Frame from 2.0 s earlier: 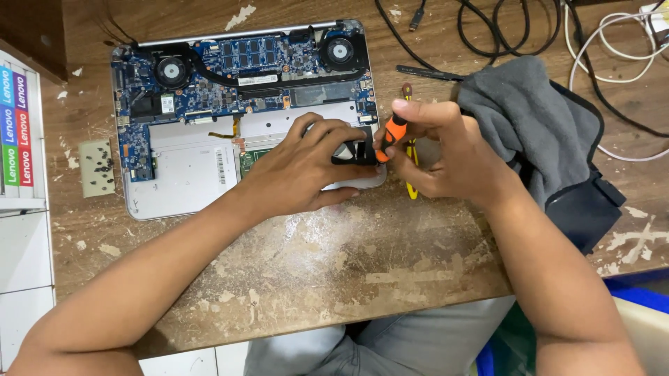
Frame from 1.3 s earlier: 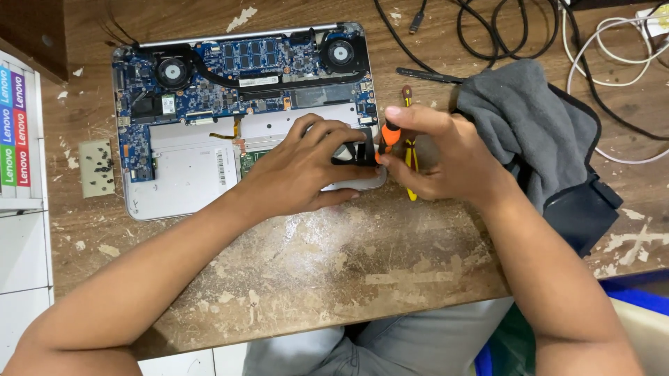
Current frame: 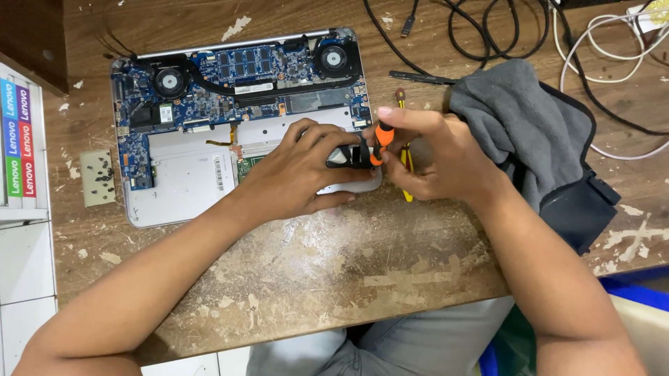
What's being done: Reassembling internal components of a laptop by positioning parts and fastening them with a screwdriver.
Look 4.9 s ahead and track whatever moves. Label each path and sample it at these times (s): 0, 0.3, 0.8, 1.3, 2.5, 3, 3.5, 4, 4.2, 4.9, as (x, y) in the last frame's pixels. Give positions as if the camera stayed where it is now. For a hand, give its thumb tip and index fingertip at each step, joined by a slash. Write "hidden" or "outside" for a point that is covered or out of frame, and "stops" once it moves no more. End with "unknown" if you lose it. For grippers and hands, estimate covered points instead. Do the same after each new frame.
right hand: (382, 153)/(384, 115) (376, 157)/(390, 113) (380, 156)/(384, 113) (385, 152)/(388, 117) (384, 145)/(395, 111) (376, 148)/(389, 113) (381, 150)/(390, 113) (379, 153)/(390, 112) (383, 152)/(384, 107) (382, 148)/(396, 106)

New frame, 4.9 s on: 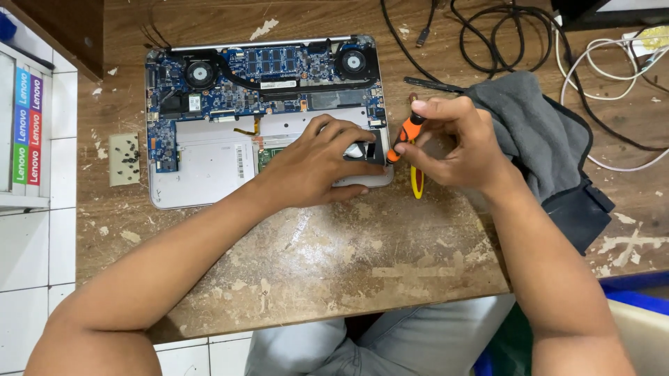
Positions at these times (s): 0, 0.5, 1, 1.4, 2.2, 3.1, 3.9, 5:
orange and black screwdriver: (408, 132) (403, 133) (402, 134) (402, 132) (399, 133) (402, 131) (393, 135) (396, 133)
right hand: (397, 146)/(413, 106) (392, 147)/(402, 106) (391, 147)/(400, 107) (394, 150)/(401, 107) (397, 149)/(402, 107) (390, 146)/(399, 108) stops

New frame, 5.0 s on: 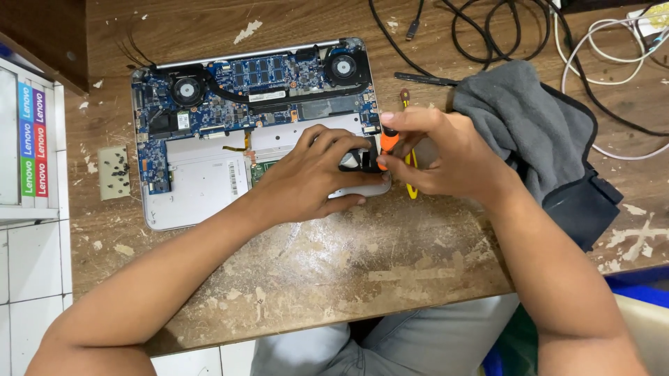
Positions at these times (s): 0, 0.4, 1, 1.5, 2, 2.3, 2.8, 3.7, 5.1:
right hand: (382, 159)/(385, 118) (383, 157)/(384, 117) (385, 153)/(389, 119) (383, 150)/(392, 119) (384, 156)/(380, 126) (384, 157)/(381, 129) (383, 159)/(382, 131) (382, 155)/(385, 120) (392, 154)/(371, 128)

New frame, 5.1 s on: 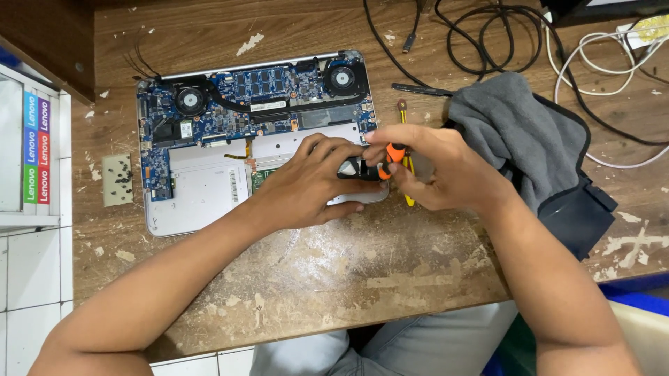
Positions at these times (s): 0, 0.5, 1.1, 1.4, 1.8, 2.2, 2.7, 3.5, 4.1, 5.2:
right hand: (388, 162)/(367, 137) (381, 165)/(364, 136) (378, 158)/(362, 125) (380, 164)/(387, 127) (382, 164)/(386, 128) (385, 165)/(386, 128) (386, 162)/(391, 123) (382, 163)/(380, 117) (380, 165)/(381, 126) (378, 163)/(387, 117)

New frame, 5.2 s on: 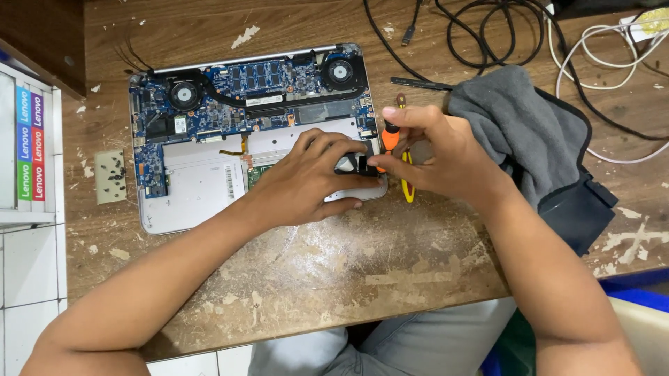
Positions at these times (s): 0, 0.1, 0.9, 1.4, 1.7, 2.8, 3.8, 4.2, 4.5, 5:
white flat ribbon cable: (344, 164) (344, 164) hidden hidden hidden (333, 161) (354, 153) (361, 148) stops
left hand: (360, 204)/(375, 186) (361, 205)/(374, 185) (359, 207)/(369, 181) (359, 206)/(368, 166) (357, 205)/(367, 170) (338, 169)/(342, 147) (338, 170)/(350, 154) (340, 170)/(352, 160) (340, 174)/(352, 156) (349, 193)/(356, 171)

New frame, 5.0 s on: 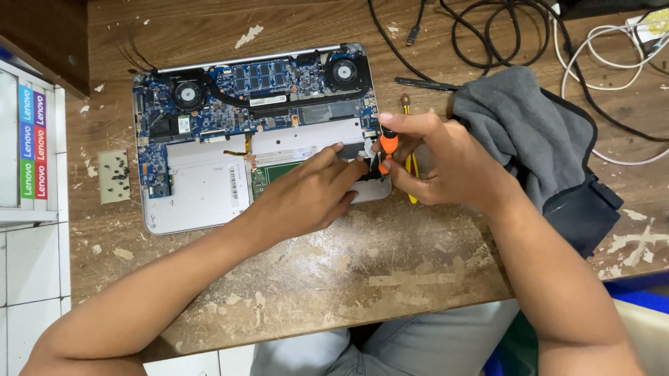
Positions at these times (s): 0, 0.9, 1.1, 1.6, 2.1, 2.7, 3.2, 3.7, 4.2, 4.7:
left hand: (353, 194)/(360, 172) (358, 195)/(361, 175) (362, 204)/(360, 172) (367, 206)/(365, 177) (369, 206)/(374, 179) (370, 207)/(377, 176) (370, 209)/(378, 178) (370, 208)/(375, 180) (369, 209)/(373, 178) (370, 212)/(370, 184)

